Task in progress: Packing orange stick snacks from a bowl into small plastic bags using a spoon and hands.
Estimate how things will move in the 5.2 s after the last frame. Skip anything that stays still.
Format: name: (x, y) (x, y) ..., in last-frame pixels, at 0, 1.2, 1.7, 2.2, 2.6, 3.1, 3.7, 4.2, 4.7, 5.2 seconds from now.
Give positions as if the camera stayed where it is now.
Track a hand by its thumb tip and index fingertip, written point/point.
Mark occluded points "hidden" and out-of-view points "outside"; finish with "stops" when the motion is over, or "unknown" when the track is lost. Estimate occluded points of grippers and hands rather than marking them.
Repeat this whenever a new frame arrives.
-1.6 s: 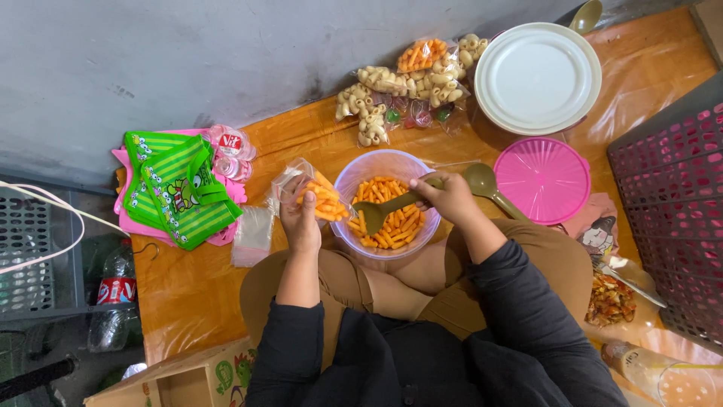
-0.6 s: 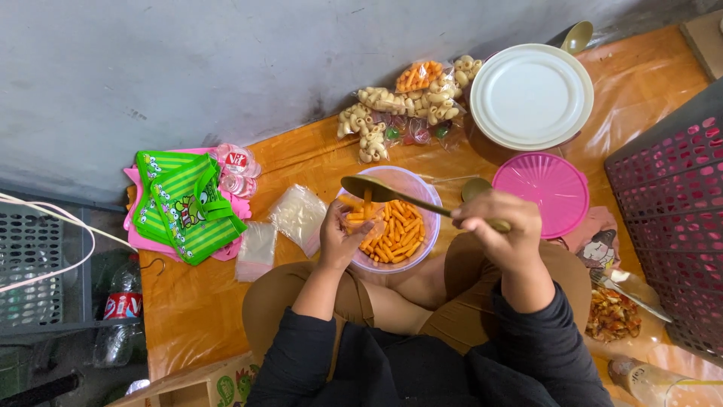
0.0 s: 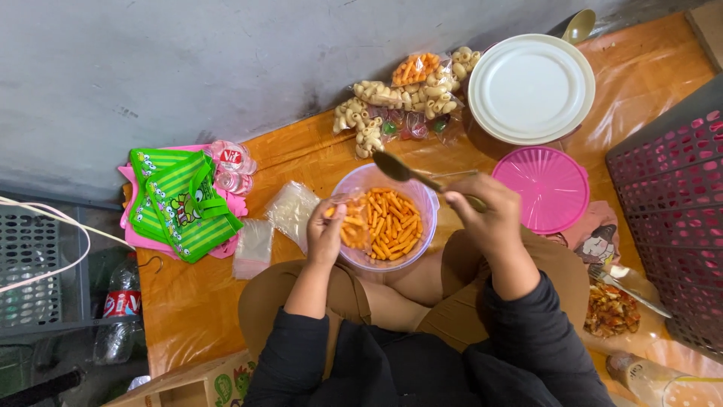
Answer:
olive green plastic spoon: (427, 182) (426, 185) (436, 179) (416, 189) (423, 190) (419, 193) (389, 220) (374, 229) (415, 202) (434, 170)
small clear bag of orange stick snacks: (350, 223) (331, 215) (336, 215) (362, 221) (361, 220) (352, 220) (332, 215) (331, 214) (334, 217) (365, 216)
left hand: (345, 208)/(347, 201) (317, 206)/(314, 185) (324, 209)/(321, 188) (373, 220)/(349, 191) (362, 215)/(345, 190) (344, 207)/(343, 196) (319, 204)/(312, 195) (318, 206)/(310, 190) (318, 209)/(315, 193) (374, 215)/(354, 188)
right hand: (444, 192)/(447, 192) (467, 150)/(461, 165) (485, 146)/(475, 161) (459, 187)/(455, 201) (467, 196)/(456, 199) (436, 188)/(440, 191) (407, 199)/(404, 207) (380, 227)/(384, 228) (449, 165)/(445, 180) (501, 147)/(482, 163)

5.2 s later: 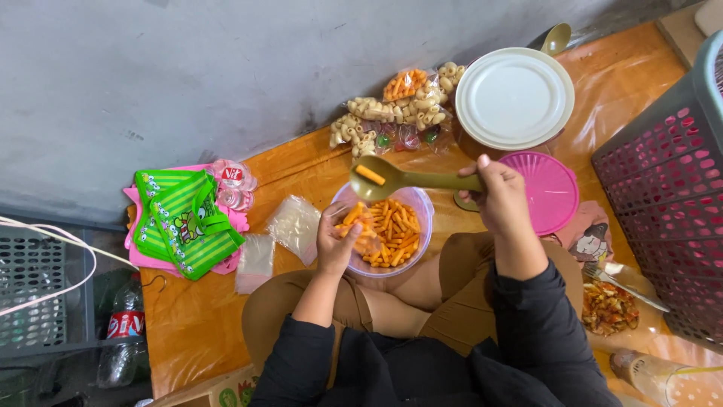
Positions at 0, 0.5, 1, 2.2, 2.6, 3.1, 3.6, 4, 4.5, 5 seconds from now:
olive green plastic spoon: (423, 180) (411, 185) (392, 191) (389, 205) (389, 205) (389, 205) hidden hidden hidden hidden
small clear bag of orange stick snacks: (358, 227) (357, 232) (361, 233) (369, 244) (360, 230) (364, 216) (367, 230) stops
left hand: (367, 226)/(347, 201) (354, 222)/(352, 211) (354, 235)/(360, 206) (360, 227)/(376, 205) (338, 215)/(348, 211) (376, 238)/(357, 206) (385, 247)/(368, 216) (393, 257)/(371, 213) (382, 248)/(367, 217) (395, 257)/(375, 221)
right hand: (484, 155)/(467, 171) (445, 193)/(444, 202) (378, 231)/(376, 201) (379, 236)/(368, 231) (383, 232)/(380, 198) (379, 239)/(377, 221) (377, 226)/(375, 217) (379, 225)/(379, 216) (378, 227)/(377, 229) (380, 219)/(376, 221)

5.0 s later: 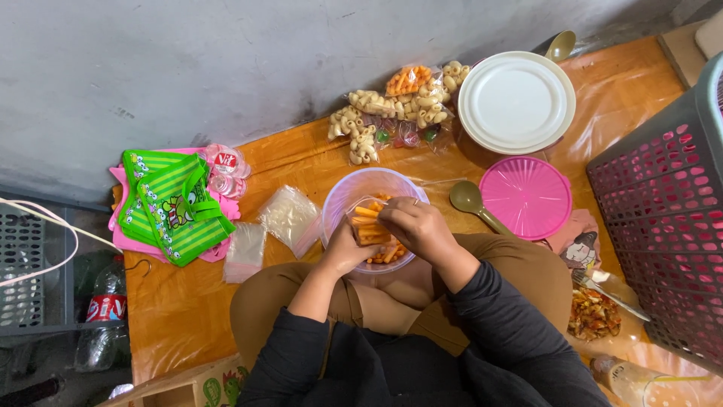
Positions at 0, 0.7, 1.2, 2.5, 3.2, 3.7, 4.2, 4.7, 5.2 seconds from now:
olive green plastic spoon: hidden hidden (391, 229) (389, 197) (394, 208) (423, 189) (435, 174) (424, 182) (380, 218)
small clear bag of orange stick snacks: (369, 224) (369, 230) (349, 226) (318, 218) (312, 216) (326, 216) (343, 218) (344, 221) (324, 215)
left hand: (394, 253)/(374, 216) (376, 229)/(374, 208) (341, 208)/(348, 202) (286, 205)/(292, 195) (306, 208)/(282, 190) (328, 211)/(307, 188) (353, 219)/(342, 191) (355, 221)/(341, 192) (307, 208)/(300, 185)
right hand: (383, 214)/(378, 217) (377, 226)/(374, 219) (398, 213)/(401, 197) (390, 216)/(383, 205) (422, 174)/(414, 179) (474, 157)/(458, 164) (512, 165)/(489, 165) (469, 193)/(450, 186) (386, 205)/(382, 204)

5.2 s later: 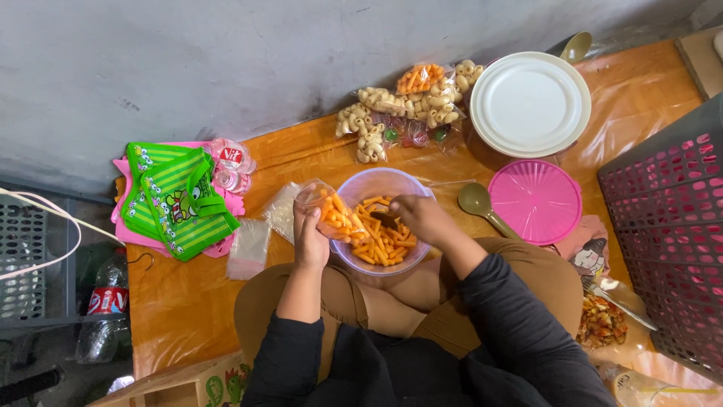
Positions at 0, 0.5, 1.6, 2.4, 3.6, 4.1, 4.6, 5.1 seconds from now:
olive green plastic spoon: (390, 219) (375, 212) (422, 193) (429, 181) (380, 209) stops
small clear bag of orange stick snacks: (333, 215) (329, 215) (338, 219) (359, 219) (371, 233) stops
left hand: (317, 208)/(310, 185) (305, 204)/(306, 190) (326, 210)/(323, 195) (353, 213)/(350, 200) (377, 224)/(372, 211) (379, 223)/(378, 217) (378, 222)/(378, 215) (371, 217)/(376, 215)
right hand: (397, 206)/(392, 205) (388, 210)/(384, 206) (485, 162)/(466, 174) (488, 193)/(463, 191) (392, 218)/(393, 212) stops

